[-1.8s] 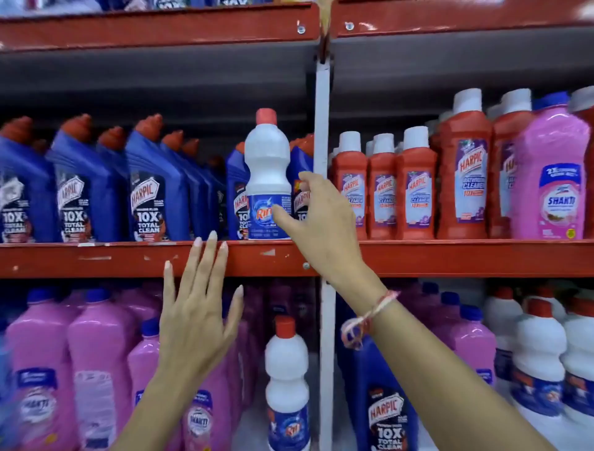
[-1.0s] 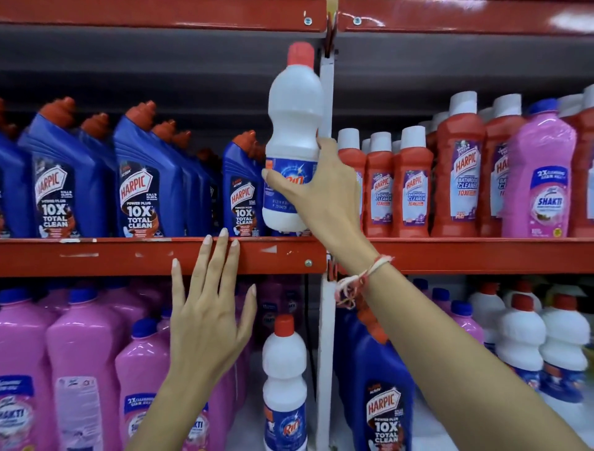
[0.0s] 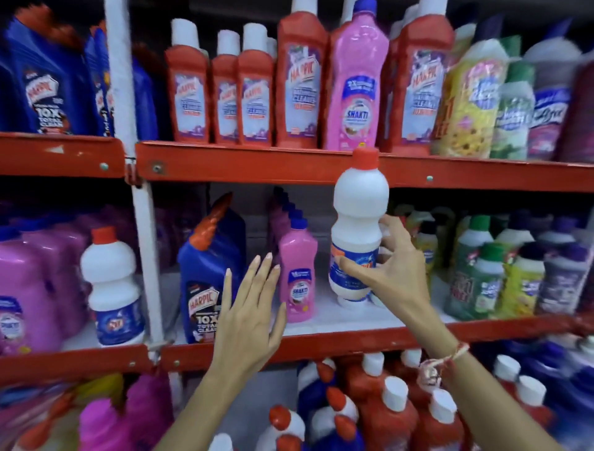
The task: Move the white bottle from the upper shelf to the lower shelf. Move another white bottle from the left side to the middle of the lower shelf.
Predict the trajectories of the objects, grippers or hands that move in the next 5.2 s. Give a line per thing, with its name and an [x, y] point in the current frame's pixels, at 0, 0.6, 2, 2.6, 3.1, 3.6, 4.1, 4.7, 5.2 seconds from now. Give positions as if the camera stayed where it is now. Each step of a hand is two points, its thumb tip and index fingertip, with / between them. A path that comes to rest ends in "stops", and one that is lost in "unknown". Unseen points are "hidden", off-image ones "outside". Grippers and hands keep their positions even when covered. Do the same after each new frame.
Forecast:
white bottle with red cap: [357, 228] [402, 271] [415, 278] stops
white bottle with red cap: [113, 288] [113, 288] [113, 288] [113, 288] [109, 283] [115, 270] [288, 264] [386, 271] [377, 276]
left hand: [284, 304]/[277, 267] [310, 342]/[298, 312] [182, 355]/[188, 335] [62, 379]/[68, 360] [61, 380]/[71, 360] [81, 356]/[91, 340] [233, 333]/[235, 318] [333, 346]/[319, 340] [327, 350]/[318, 339]
right hand: [340, 261]/[367, 220] [391, 297]/[411, 267] [241, 295]/[240, 278] [88, 320]/[130, 275] [82, 314]/[125, 294] [82, 310]/[133, 273] [271, 303]/[295, 268] [372, 295]/[386, 272] [364, 300]/[379, 278]

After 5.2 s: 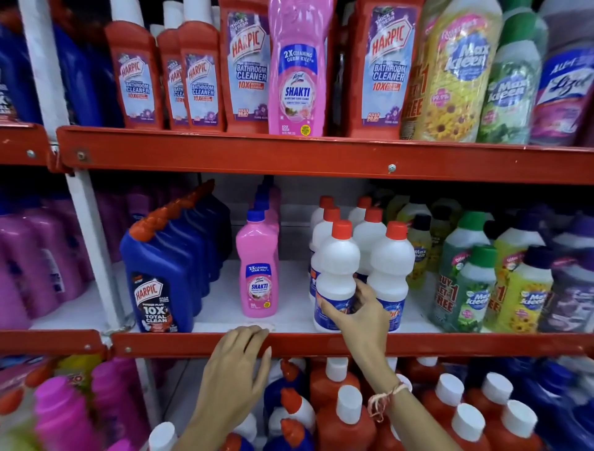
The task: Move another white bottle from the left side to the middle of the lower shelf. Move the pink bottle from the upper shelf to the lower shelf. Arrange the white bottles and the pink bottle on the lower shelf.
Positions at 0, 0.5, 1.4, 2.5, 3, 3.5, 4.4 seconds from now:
pink bottle with blue cap: [299, 63] [299, 63] [300, 54] [279, 242] [273, 276] stops
left hand: [269, 353]/[268, 339] [247, 290]/[245, 262] [215, 215]/[206, 168] [215, 325]/[212, 285] [227, 351]/[224, 321] [231, 353]/[227, 322] [388, 309]/[372, 287]
right hand: [321, 301]/[344, 278] [327, 222]/[348, 201] [260, 87]/[326, 71] [246, 274]/[290, 241] [244, 306]/[285, 272] [250, 307]/[283, 274] [421, 279]/[408, 278]

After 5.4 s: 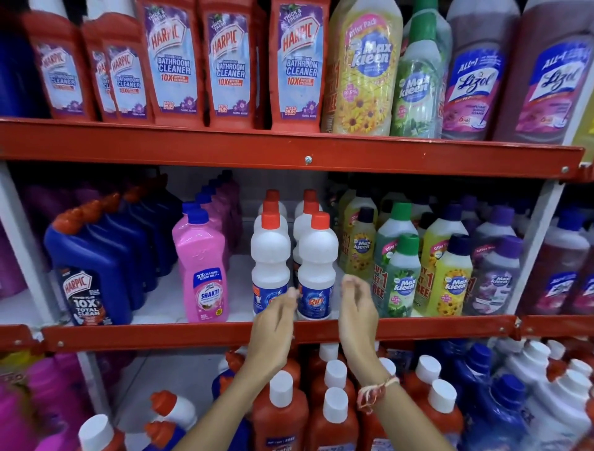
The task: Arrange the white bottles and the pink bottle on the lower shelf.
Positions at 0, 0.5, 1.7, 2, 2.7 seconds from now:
pink bottle with blue cap: [203, 267] [203, 267] [199, 268] [183, 268] [173, 269]
left hand: [292, 292]/[306, 289] [242, 292]/[253, 279] [154, 295]/[178, 286] [144, 289]/[178, 282] [135, 285]/[167, 286]
right hand: [348, 277]/[339, 276] [279, 273]/[268, 273] [218, 267]/[208, 285] [202, 269]/[186, 294] [204, 283]/[188, 303]

